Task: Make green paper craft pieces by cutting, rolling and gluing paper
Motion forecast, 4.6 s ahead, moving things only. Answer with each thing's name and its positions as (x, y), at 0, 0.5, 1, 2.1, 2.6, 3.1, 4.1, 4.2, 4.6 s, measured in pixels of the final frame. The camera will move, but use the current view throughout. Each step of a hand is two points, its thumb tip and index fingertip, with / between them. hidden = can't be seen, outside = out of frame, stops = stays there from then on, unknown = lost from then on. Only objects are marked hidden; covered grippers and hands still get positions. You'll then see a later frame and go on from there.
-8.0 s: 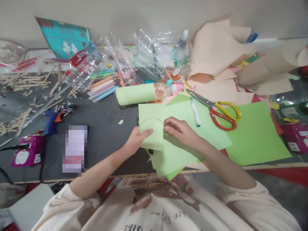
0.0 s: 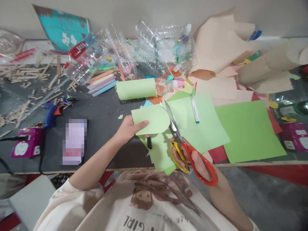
folded light green paper piece: (151, 120) (149, 119) (147, 116) (147, 120) (146, 119) (143, 114) (121, 122) (117, 117) (117, 117)
red and yellow scissors: hidden (182, 142) (184, 143) hidden hidden (185, 140) (229, 111) (243, 125) (243, 125)
black pen: (149, 141) (149, 141) (149, 141) (149, 141) (149, 141) (149, 141) (149, 141) (149, 141) (152, 124)
left hand: (152, 123)/(149, 124) (148, 120)/(147, 121) (145, 115)/(145, 111) (146, 118)/(142, 108) (144, 114)/(140, 106) (138, 109)/(137, 107) (119, 114)/(123, 108) (119, 113)/(123, 108) (128, 114)/(132, 112)

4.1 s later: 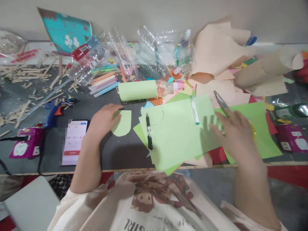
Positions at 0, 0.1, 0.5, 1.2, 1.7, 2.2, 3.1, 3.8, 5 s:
folded light green paper piece: (122, 123) (118, 117) stops
red and yellow scissors: (228, 112) (246, 126) stops
black pen: (149, 132) (149, 132) (153, 125) (202, 122) stops
large light green paper sheet: (183, 132) (183, 132) (183, 132) (186, 131) (193, 126) (192, 128) (203, 128) (204, 130) (216, 122)
bright green paper sheet: (140, 132) (140, 132) (140, 132) (140, 132) (140, 132) (140, 132) (140, 132) (159, 139) (154, 131)
left hand: (120, 115)/(123, 109) (120, 114)/(124, 109) (129, 115)/(133, 113) (136, 124)/(147, 124) (131, 119)/(141, 115) (138, 121)/(143, 108) (173, 173)/(180, 159) (152, 134)/(147, 139) (139, 140)/(138, 143)
right hand: (211, 123)/(213, 114) (182, 132)/(179, 123) (152, 149)/(148, 137) (146, 139)/(144, 135) (153, 133)/(152, 128) (149, 135)/(140, 121) (149, 123)/(142, 118) (154, 121)/(150, 120) (169, 127)/(170, 131)

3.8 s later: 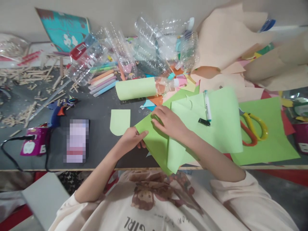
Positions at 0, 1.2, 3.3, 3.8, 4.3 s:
black pen: (204, 122) (204, 122) (189, 120) (212, 103) (216, 97)
large light green paper sheet: (207, 130) (220, 122) (244, 115) stops
bright green paper sheet: (158, 140) (153, 131) (116, 111) (149, 140) (172, 134)
left hand: (152, 133)/(147, 139) (138, 140)/(138, 143) (98, 129)/(89, 130) (121, 140)/(118, 141) (145, 137)/(147, 138)
right hand: (153, 120)/(150, 119) (170, 126)/(171, 131) (194, 124)/(193, 112) (215, 113)/(211, 107) (205, 112)/(206, 107)

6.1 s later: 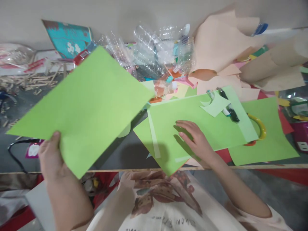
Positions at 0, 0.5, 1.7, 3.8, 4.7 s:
folded light green paper piece: (125, 131) (125, 131) (125, 131) (139, 124) (151, 122)
red and yellow scissors: (257, 126) (257, 126) (257, 126) (229, 129) (201, 143)
bright green paper sheet: (87, 109) (173, 136) (192, 133) (179, 138) (179, 138)
left hand: (66, 131)/(58, 140) (140, 138)/(135, 148) (82, 136)/(77, 126) (138, 119)/(136, 110) (149, 115)/(147, 112)
right hand: (178, 133)/(173, 127) (221, 128)/(204, 128) (225, 144)/(228, 139) (232, 155)/(242, 165) (163, 118)/(163, 108)

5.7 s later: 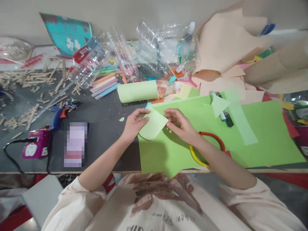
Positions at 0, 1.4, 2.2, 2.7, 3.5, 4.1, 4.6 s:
folded light green paper piece: (153, 123) (159, 123) (159, 120) (153, 119) (150, 117) (156, 123) (158, 123)
red and yellow scissors: (205, 145) (205, 145) (205, 145) (195, 136) (220, 126) (208, 128) (203, 128)
left hand: (150, 119)/(148, 115) (156, 127)/(158, 121) (155, 126)/(157, 113) (150, 121)/(151, 111) (147, 121)/(147, 111) (151, 128)/(155, 115) (152, 128)/(156, 117)
right hand: (164, 124)/(163, 114) (168, 120)/(172, 124) (166, 123)/(163, 116) (207, 148)/(202, 133) (213, 133)/(214, 125) (203, 137)/(201, 125) (198, 141)/(195, 128)

